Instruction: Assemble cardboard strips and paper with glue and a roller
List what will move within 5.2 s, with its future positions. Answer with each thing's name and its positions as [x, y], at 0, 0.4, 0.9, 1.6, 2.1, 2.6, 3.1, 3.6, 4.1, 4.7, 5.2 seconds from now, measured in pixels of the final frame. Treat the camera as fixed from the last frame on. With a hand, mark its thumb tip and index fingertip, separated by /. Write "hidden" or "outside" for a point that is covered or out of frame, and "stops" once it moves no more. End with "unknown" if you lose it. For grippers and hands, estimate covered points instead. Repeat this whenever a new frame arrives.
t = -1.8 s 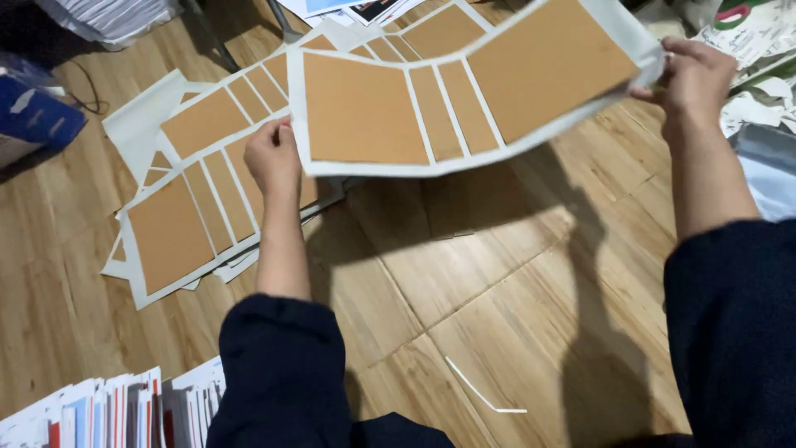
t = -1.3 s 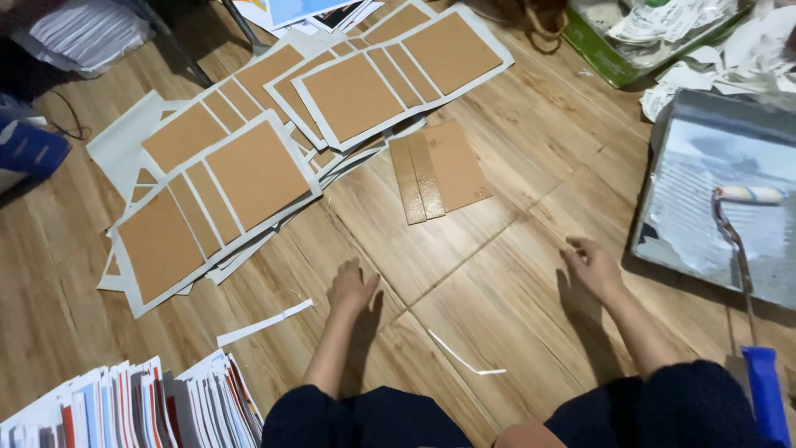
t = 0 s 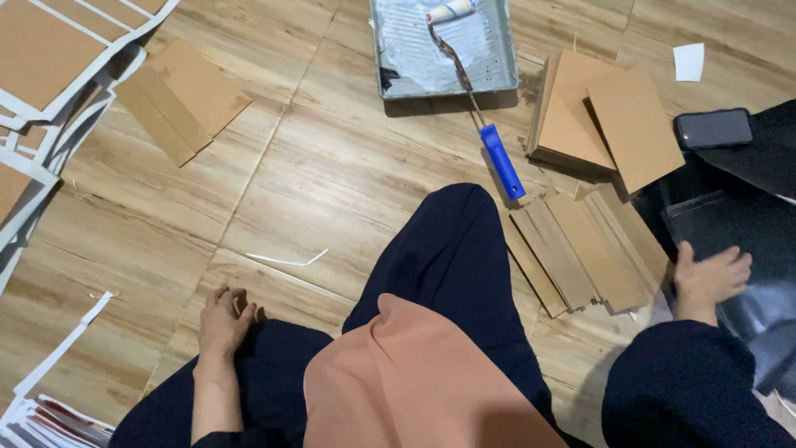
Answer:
blank white paper sheet: hidden hidden hidden [202, 186] [300, 196] [315, 215] [293, 227] [322, 228] [330, 233] [304, 225] [319, 206]
left hand: [250, 305]/[240, 292] [243, 311]/[236, 301] [220, 334]/[213, 329] [186, 324]/[215, 311] [135, 344]/[174, 331] [255, 311]/[228, 286] [253, 326]/[228, 321] [242, 327]/[227, 317] [247, 320]/[235, 318] [216, 302]/[208, 302] [99, 249]/[110, 245]
right hand: [690, 244]/[743, 248] [674, 247]/[703, 256] unknown

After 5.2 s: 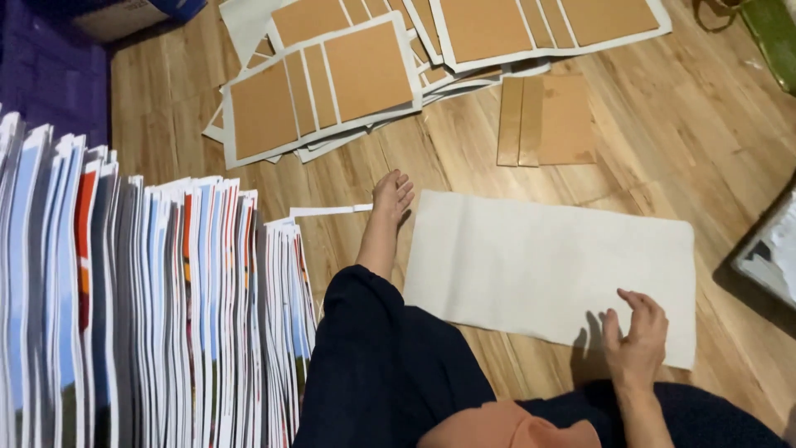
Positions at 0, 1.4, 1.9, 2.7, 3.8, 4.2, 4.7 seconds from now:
blank white paper sheet: [551, 274] [551, 274] [534, 268] [516, 252] stops
left hand: [397, 169]/[401, 170] [447, 92]/[458, 98] [447, 279]/[442, 262] [435, 302]/[437, 265] [443, 295]/[439, 264] stops
right hand: [615, 312]/[624, 293] [589, 280]/[583, 271] [571, 301]/[581, 279] outside outside outside outside

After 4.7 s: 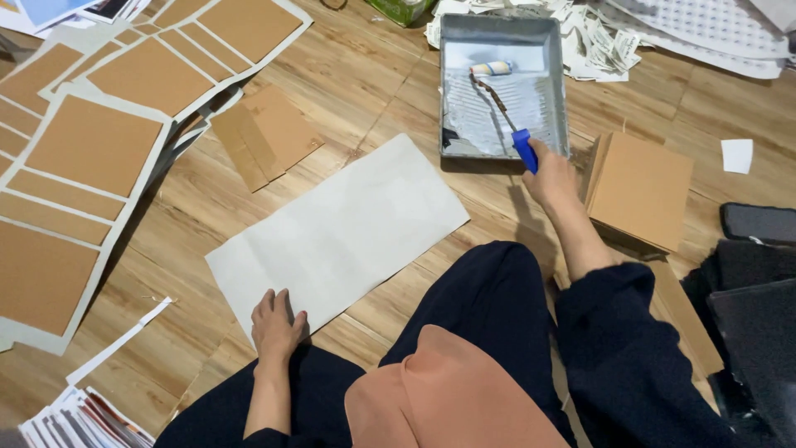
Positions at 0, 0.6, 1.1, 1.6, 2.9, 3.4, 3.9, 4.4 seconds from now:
glue roller with blue handle: [507, 117] [693, 240] [688, 251] [685, 333] [651, 324] [656, 220] [654, 216] [646, 338]
left hand: [302, 313]/[284, 292] [316, 301]/[292, 278] [320, 306]/[298, 286] [318, 308]/[296, 286] [310, 316]/[286, 293] [304, 323]/[275, 302] [312, 317]/[287, 297] [315, 317]/[290, 295]
right hand: [528, 174]/[531, 142] [706, 353]/[734, 304] [683, 324]/[705, 293] [688, 429]/[710, 387] [657, 426]/[679, 378] [652, 302]/[672, 272] [654, 296]/[668, 260] [648, 444]/[671, 400]

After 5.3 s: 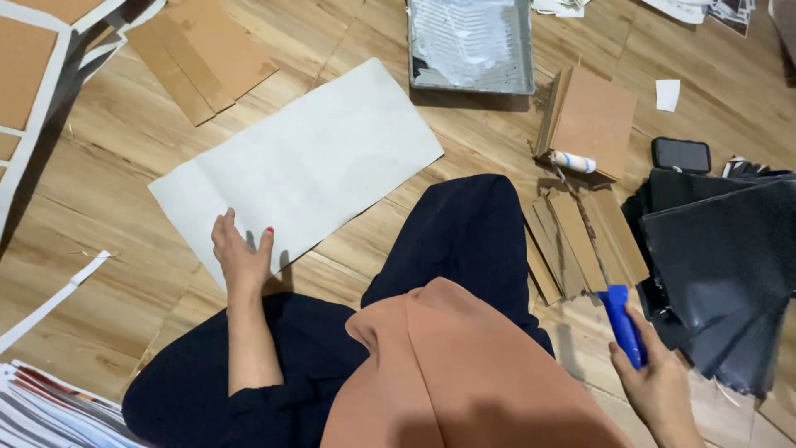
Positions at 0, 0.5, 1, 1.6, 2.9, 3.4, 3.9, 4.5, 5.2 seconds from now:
glue roller with blue handle: [595, 251] [591, 234] [610, 219] [461, 99] [502, 5] stops
rectangular cardboard panel: [595, 121] [595, 121] [595, 121] [595, 121] [602, 143] [604, 126] [617, 106] outside outside
stack of cardboard panels: [586, 127] [586, 127] [586, 127] [586, 127] [598, 142] [602, 116] [616, 84] outside outside
left hand: [267, 231]/[229, 212] [263, 224]/[226, 204] [261, 227]/[224, 206] [253, 238]/[215, 224] [557, 112]/[539, 142] [548, 116]/[536, 142] [601, 64]/[591, 86] [314, 13]/[311, 25] [326, 19]/[321, 31]
right hand: [614, 347]/[630, 303] [597, 317]/[616, 279] [619, 294]/[636, 261] [508, 190]/[517, 152] [666, 145]/[637, 169] unknown

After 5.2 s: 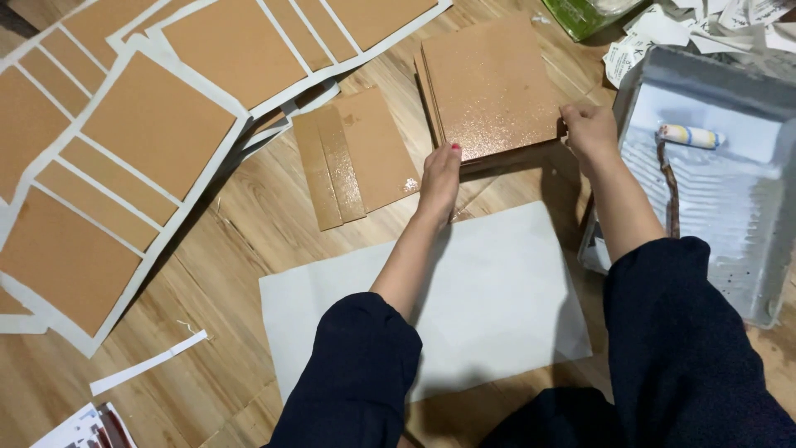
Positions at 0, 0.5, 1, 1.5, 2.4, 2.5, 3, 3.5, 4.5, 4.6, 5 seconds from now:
rectangular cardboard panel: [491, 87] [513, 102] [379, 228] [378, 294] [386, 288] stops
left hand: [457, 146]/[451, 144] [479, 135]/[468, 129] [375, 219]/[369, 218] [336, 310]/[335, 304] [341, 314]/[340, 312] [340, 314]/[340, 313] [341, 316]/[341, 317] stops
right hand: [568, 110]/[563, 117] [564, 138]/[568, 129] [420, 285]/[419, 282] [432, 285]/[441, 279] [439, 286]/[443, 284] stops

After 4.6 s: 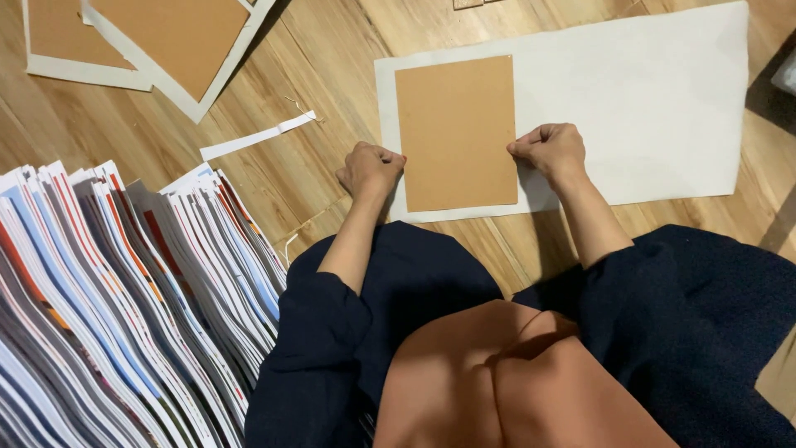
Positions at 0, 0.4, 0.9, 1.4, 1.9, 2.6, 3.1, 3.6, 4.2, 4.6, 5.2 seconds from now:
rectangular cardboard panel: [456, 134] [457, 134] [456, 136] [456, 137] [455, 138] [441, 114] stops
left hand: [398, 161]/[398, 164] [401, 162]/[398, 165] [403, 162]/[397, 166] [401, 163]/[396, 164] [428, 174]/[428, 124] [431, 148]/[433, 98] [428, 151]/[447, 88] [430, 153]/[447, 88] [496, 15]/[485, 16] [486, 51]/[481, 50] [481, 79]/[481, 79]
right hand: [515, 149]/[519, 147] [514, 149]/[519, 148] [513, 149]/[521, 148] [515, 150]/[519, 149] [518, 151]/[520, 152] [493, 90]/[500, 77] outside outside [528, 6]/[528, 2] [506, 78]/[508, 77] [512, 83]/[514, 82]

